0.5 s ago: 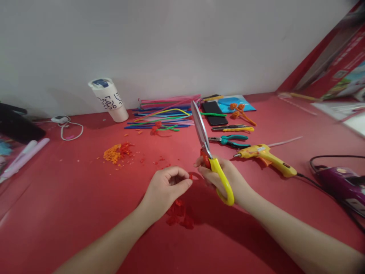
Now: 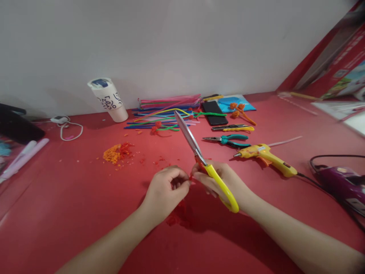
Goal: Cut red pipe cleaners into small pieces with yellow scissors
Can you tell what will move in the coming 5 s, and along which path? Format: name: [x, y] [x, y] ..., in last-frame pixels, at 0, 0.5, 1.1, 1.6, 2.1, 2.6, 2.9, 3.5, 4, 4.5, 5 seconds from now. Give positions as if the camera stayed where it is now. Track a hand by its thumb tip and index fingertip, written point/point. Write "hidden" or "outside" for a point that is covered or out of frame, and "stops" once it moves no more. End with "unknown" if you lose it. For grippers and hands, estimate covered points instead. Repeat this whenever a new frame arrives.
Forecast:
yellow-handled scissors: [206, 164] [215, 150] [208, 154] [204, 165] [201, 174] [197, 176] [195, 177] [195, 178] [196, 178] [195, 176] [208, 162]
small red pipe cleaner piece: hidden hidden hidden [192, 179] [191, 180] [162, 154] [161, 154] [159, 154] [159, 154] [158, 153] [193, 180]
left hand: [187, 183]/[189, 186] [180, 173]/[180, 178] [189, 201]/[196, 202] [191, 186]/[192, 189] [193, 185]/[192, 185] [164, 159]/[164, 159] [161, 159]/[163, 159] [161, 158]/[162, 159] [160, 158]/[162, 158] [161, 158]/[162, 159] [192, 181]/[196, 185]
right hand: [197, 178]/[197, 179] [209, 162]/[212, 165] [207, 165]/[210, 167] [198, 178]/[201, 180] [194, 183]/[201, 183] [194, 182]/[204, 177] [195, 183]/[206, 179] [194, 185]/[206, 182] [195, 184]/[206, 182] [195, 182]/[207, 181] [194, 175]/[197, 178]

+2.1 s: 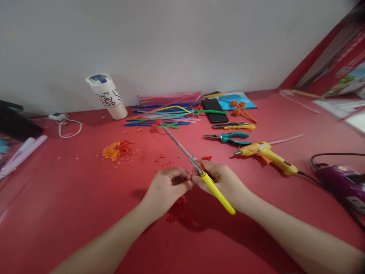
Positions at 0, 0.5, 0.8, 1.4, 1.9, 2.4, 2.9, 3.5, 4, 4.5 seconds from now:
yellow-handled scissors: [201, 172] [197, 173] [195, 175] [195, 176] [196, 176] [195, 174] [208, 160] [199, 165] [194, 174] [194, 176]
small red pipe cleaner piece: [192, 178] [162, 152] [161, 152] [159, 151] [158, 151] [158, 150] [193, 178] [179, 162] [160, 151] [159, 151]
left hand: [193, 183]/[192, 182] [164, 157]/[164, 157] [161, 156]/[163, 156] [161, 156]/[162, 157] [160, 156]/[162, 156] [161, 155]/[162, 156] [192, 178]/[196, 183] [180, 168]/[180, 169] [161, 155]/[162, 155] [160, 155]/[161, 154]
right hand: [194, 181]/[201, 181] [194, 180]/[205, 175] [196, 181]/[206, 177] [194, 182]/[206, 179] [195, 182]/[206, 180] [195, 179]/[207, 178] [195, 172]/[197, 176] [192, 178]/[204, 177] [194, 181]/[204, 175] [194, 182]/[203, 175]

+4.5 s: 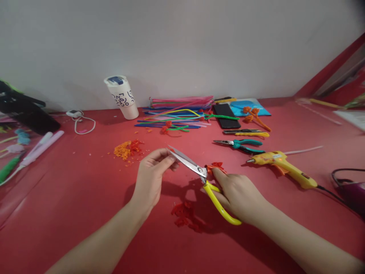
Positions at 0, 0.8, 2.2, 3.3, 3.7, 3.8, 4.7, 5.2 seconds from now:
yellow-handled scissors: [205, 180] [206, 176] [216, 171] [206, 180] [206, 180] [206, 180] [217, 170] [210, 174]
small red pipe cleaner piece: [172, 153] [181, 157] [203, 182] [173, 152] [172, 152] [172, 152] [206, 182] [186, 160]
left hand: [174, 157]/[175, 156] [182, 161]/[182, 161] [201, 183]/[205, 186] [175, 158]/[174, 156] [175, 157]/[175, 155] [175, 157]/[175, 155] [207, 186]/[206, 186] [187, 165]/[186, 164]

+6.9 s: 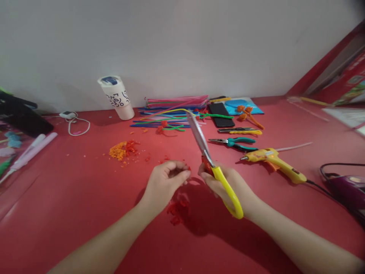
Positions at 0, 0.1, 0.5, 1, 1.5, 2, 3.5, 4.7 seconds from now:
yellow-handled scissors: [213, 164] [216, 162] [211, 168] [223, 158] [212, 157] [208, 164] [200, 178] [201, 179]
small red pipe cleaner piece: [188, 168] [195, 175] [199, 180] [206, 171] hidden hidden hidden hidden
small red pipe cleaner piece: hidden hidden hidden hidden hidden [187, 201] [196, 187] [168, 152]
left hand: [189, 173]/[189, 173] [194, 179]/[195, 180] [198, 182]/[200, 185] [188, 176]/[189, 182] [180, 185]/[187, 190] [181, 200]/[187, 205] [193, 191]/[198, 193] [169, 156]/[169, 157]
right hand: [202, 175]/[205, 180] [203, 174]/[205, 178] [204, 181]/[206, 183] [213, 170]/[214, 174] [220, 165]/[222, 165] [216, 173]/[220, 172] [201, 190]/[206, 192] [200, 186]/[211, 181]

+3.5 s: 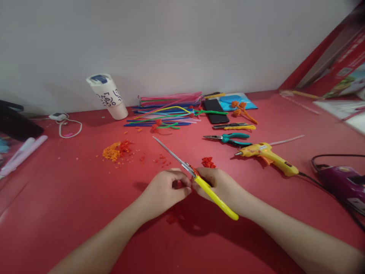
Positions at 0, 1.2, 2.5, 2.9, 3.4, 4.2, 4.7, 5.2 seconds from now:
yellow-handled scissors: [194, 176] [196, 177] [196, 170] [213, 161] [200, 169] [196, 176] stops
small red pipe cleaner piece: [191, 185] [161, 151] [165, 152] [194, 179] [182, 165] [160, 151] stops
left hand: [188, 189]/[193, 191] [163, 155]/[162, 156] [166, 157]/[167, 159] [192, 181]/[192, 189] [183, 170]/[181, 172] [161, 155]/[161, 155] stops
right hand: [196, 187]/[201, 189] [195, 184]/[206, 178] [193, 179]/[204, 179] [197, 175]/[198, 179] [195, 181]/[204, 177] [196, 182]/[204, 175] [194, 183]/[205, 178] [194, 183]/[206, 180]

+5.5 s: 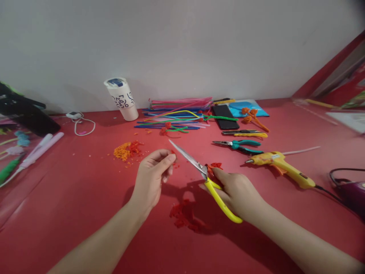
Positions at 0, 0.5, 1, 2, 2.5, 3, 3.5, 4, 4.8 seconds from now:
yellow-handled scissors: [206, 177] [221, 167] [209, 175] [205, 180] [204, 180] [216, 168] [215, 174] [205, 177] [205, 181]
small red pipe cleaner piece: [173, 153] [206, 184] [180, 158] [170, 154] [170, 153] [195, 169] [205, 184] [177, 155] [172, 152]
left hand: [175, 157]/[174, 159] [205, 185]/[205, 191] [182, 162]/[179, 161] [173, 157]/[173, 158] [172, 157]/[174, 157] [193, 171]/[195, 174] [207, 189]/[207, 189] [178, 160]/[176, 161] [173, 157]/[173, 159]
right hand: [205, 184]/[216, 186] [208, 179]/[210, 182] [205, 187]/[214, 180] [204, 188]/[215, 183] [204, 187]/[216, 183] [205, 177]/[207, 179] [207, 184]/[213, 188] [205, 187]/[213, 180] [204, 189]/[214, 182]

